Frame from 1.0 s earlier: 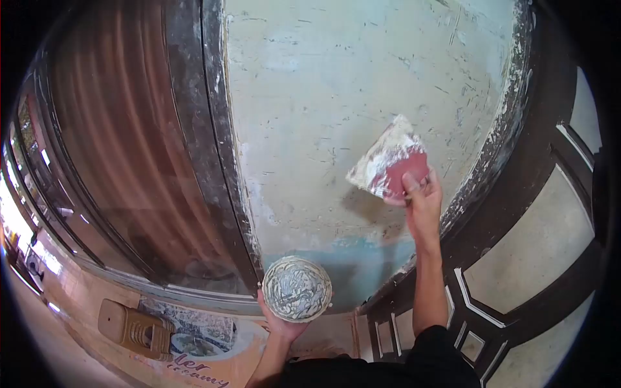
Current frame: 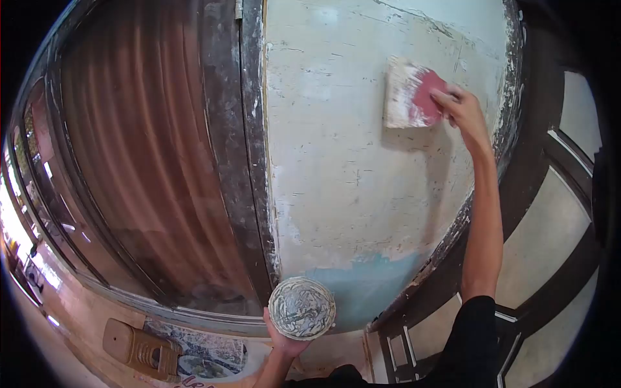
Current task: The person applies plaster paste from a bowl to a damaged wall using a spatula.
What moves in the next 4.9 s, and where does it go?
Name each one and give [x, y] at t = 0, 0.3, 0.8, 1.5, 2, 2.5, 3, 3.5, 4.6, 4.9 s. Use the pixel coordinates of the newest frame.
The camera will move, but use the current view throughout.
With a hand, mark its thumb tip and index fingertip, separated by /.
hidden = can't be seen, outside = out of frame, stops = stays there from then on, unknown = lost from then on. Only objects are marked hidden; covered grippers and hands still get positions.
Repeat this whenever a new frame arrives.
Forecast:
red plaster spatula: [414, 95] [322, 65] [402, 68] [468, 67] [481, 76] [481, 78] [450, 55] [433, 45] [503, 88] [518, 79]
round bowl of plaster paste: [314, 308] [311, 310] [300, 311] [312, 307] [338, 307] [342, 307] [351, 305] [360, 304] [367, 309] [358, 311]
right hand: [434, 94]/[435, 100] [345, 60]/[352, 68] [423, 68]/[422, 73] [484, 68]/[481, 73] [492, 75]/[489, 79] [491, 76]/[488, 78] [466, 55]/[464, 58] [457, 46]/[455, 48] [519, 82]/[522, 84] [530, 85]/[533, 87]

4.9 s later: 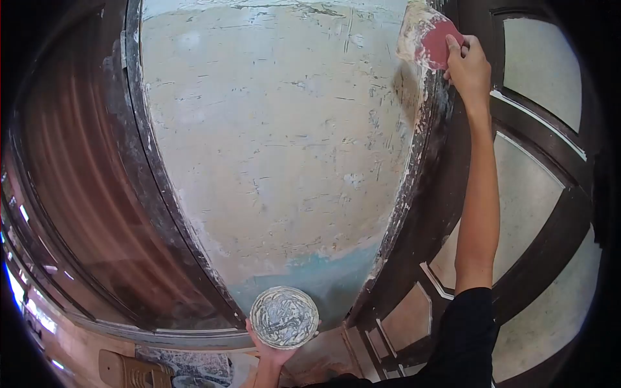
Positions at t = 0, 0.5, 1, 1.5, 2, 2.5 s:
red plaster spatula: [428, 36] [394, 68] [419, 90] [361, 118] [334, 181] [334, 199]
right hand: [445, 38]/[453, 40] [406, 64]/[408, 70] [431, 84]/[433, 87] [383, 114]/[382, 114] [360, 175]/[362, 173] [354, 198]/[356, 194]

